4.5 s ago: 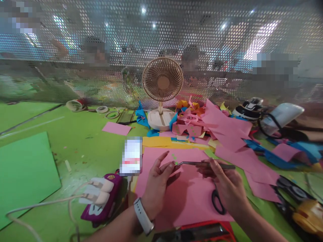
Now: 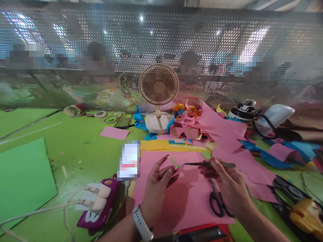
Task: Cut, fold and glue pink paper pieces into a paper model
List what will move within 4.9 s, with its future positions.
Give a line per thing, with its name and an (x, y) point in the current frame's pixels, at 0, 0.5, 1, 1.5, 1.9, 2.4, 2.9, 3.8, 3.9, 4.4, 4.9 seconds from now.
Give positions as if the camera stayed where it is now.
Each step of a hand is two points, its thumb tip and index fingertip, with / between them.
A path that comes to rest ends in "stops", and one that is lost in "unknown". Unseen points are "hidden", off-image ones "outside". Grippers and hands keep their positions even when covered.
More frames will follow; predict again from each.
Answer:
metal tweezers: (207, 165) (204, 166) (207, 164) (205, 165) (205, 166) (205, 165) (203, 162) (206, 164) (207, 164) (210, 167) (213, 168)
small folded pink paper piece: (175, 163) (174, 163) (175, 163) (175, 163) (175, 164) (178, 166) (180, 169) stops
left hand: (174, 168)/(167, 156) (173, 168)/(167, 157) (175, 168)/(168, 157) (175, 168)/(168, 156) (175, 168)/(168, 156) (176, 170)/(171, 158) (178, 172)/(176, 161) (179, 172)/(175, 160) (179, 172)/(175, 160) stops
right hand: (212, 162)/(205, 163) (209, 165)/(202, 165) (211, 162)/(205, 164) (209, 162)/(203, 162) (209, 164)/(204, 165) (209, 159)/(204, 162) (206, 156)/(202, 161) (208, 160)/(202, 162) (209, 160)/(204, 162) (214, 164)/(208, 168) (218, 167)/(212, 166)

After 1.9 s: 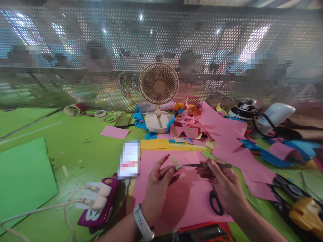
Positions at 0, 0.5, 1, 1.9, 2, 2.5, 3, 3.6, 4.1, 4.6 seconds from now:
metal tweezers: (205, 165) (205, 164) (203, 161) (206, 163) (207, 163) (210, 166) (213, 167) (211, 171) (210, 171) (207, 171)
small folded pink paper piece: (175, 163) (178, 165) stops
left hand: (175, 167)/(168, 155) (176, 169)/(171, 157) (178, 171)/(176, 160) (179, 171)/(175, 159) (179, 171)/(174, 159) (179, 172)/(173, 158) (178, 170)/(172, 158) (178, 171)/(173, 158) (179, 172)/(173, 159) (181, 174)/(172, 158)
right hand: (209, 163)/(204, 164) (209, 158)/(204, 161) (206, 154)/(202, 160) (207, 159)/(202, 161) (208, 159)/(204, 161) (213, 163)/(208, 167) (218, 166)/(212, 165) (214, 171)/(208, 168) (214, 170)/(208, 168) (212, 168)/(204, 167)

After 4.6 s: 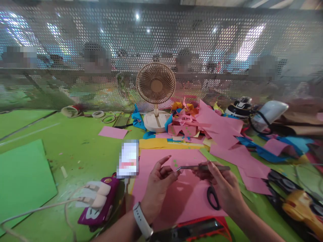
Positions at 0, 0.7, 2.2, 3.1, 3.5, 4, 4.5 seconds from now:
metal tweezers: (203, 167) hidden (194, 142) (213, 152) (230, 162) stops
small folded pink paper piece: (176, 164) (186, 174) (179, 153) (189, 157) (189, 157) (193, 158) (190, 160)
left hand: (178, 171)/(170, 157) (186, 180)/(176, 160) (187, 188)/(190, 206) (180, 176)/(183, 168) (179, 173)/(181, 168) (181, 166)/(178, 152) (174, 158)/(175, 163)
right hand: (208, 164)/(201, 164) (196, 172)/(193, 163) (194, 152)/(193, 144) (214, 170)/(204, 161) (223, 174)/(214, 167) (222, 177)/(213, 170) (228, 182)/(221, 174)

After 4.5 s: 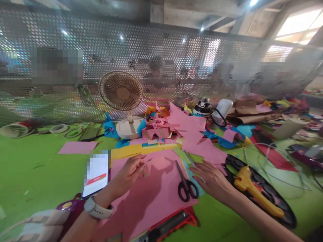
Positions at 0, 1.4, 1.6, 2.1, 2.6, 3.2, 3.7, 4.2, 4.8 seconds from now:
large pink paper sheet: (151, 187) (151, 187) (151, 187) (150, 195) (150, 197) (148, 200) stops
left hand: (144, 165)/(147, 169) (143, 169)/(147, 165) (142, 170)/(146, 168) (142, 172)/(145, 172) (142, 172)/(145, 173) (147, 174)/(149, 175) (144, 169)/(148, 169) (144, 168)/(147, 170) (148, 175)/(148, 184)
right hand: (196, 176)/(190, 170) (186, 172)/(181, 163) (175, 157)/(173, 155) (170, 155)/(171, 156) (170, 155)/(170, 155) (173, 158)/(171, 160) (224, 177)/(218, 172) (274, 204)/(262, 190) (265, 203)/(256, 184)

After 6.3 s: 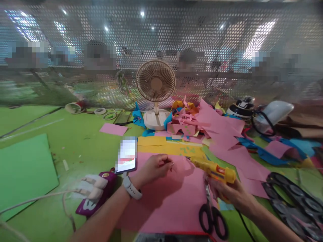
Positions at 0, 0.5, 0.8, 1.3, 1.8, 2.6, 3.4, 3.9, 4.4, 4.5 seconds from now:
yellow hot glue gun: (215, 171) (213, 179) (212, 179) (211, 179) (211, 178) (211, 178) (220, 180) (269, 194) (316, 218) (310, 218)
left hand: (174, 164)/(174, 169) (177, 165)/(177, 172) (178, 166)/(178, 173) (179, 166)/(178, 173) (180, 167)/(178, 173) (180, 167)/(179, 173) (175, 164)/(174, 169) (174, 164)/(172, 170) (176, 166)/(173, 170) (176, 166)/(173, 170)
right hand: (209, 181)/(206, 182) (204, 190)/(213, 201) (204, 190)/(213, 201) (203, 189)/(203, 194) (203, 189)/(207, 196) (203, 190)/(207, 197) (213, 193)/(210, 188) (272, 206)/(268, 192) (284, 216)/(279, 205) (257, 218)/(249, 206)

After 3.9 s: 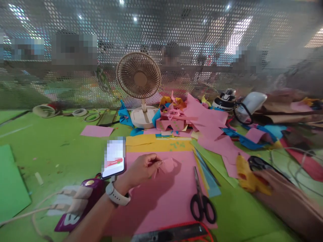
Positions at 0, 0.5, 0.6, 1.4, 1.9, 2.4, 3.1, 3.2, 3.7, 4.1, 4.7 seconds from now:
metal tweezers: (204, 164) (204, 164) (204, 164) (205, 161) (210, 151) (195, 140) (159, 139) (159, 139) (163, 141) (163, 143) (164, 140)
small folded pink paper piece: (167, 165) (169, 167) (169, 167) (170, 168) (171, 170) (170, 172) stops
yellow hot glue gun: (250, 178) (286, 194) (282, 195) (282, 195) (282, 195) (282, 195) hidden hidden hidden hidden hidden
left hand: (164, 162)/(162, 169) (166, 164)/(163, 168) (166, 164)/(164, 168) (165, 166)/(163, 171) (165, 168)/(164, 173) (163, 170)/(164, 175) (162, 173)/(165, 173) stops
right hand: (252, 187)/(249, 176) (262, 195)/(258, 186) (241, 201)/(234, 191) (212, 166)/(212, 168) (213, 153)/(207, 148) (191, 142)/(192, 143) (152, 140)/(153, 142) (152, 139)/(153, 141) (157, 141)/(158, 144) (157, 144)/(157, 146) (158, 140)/(159, 139)

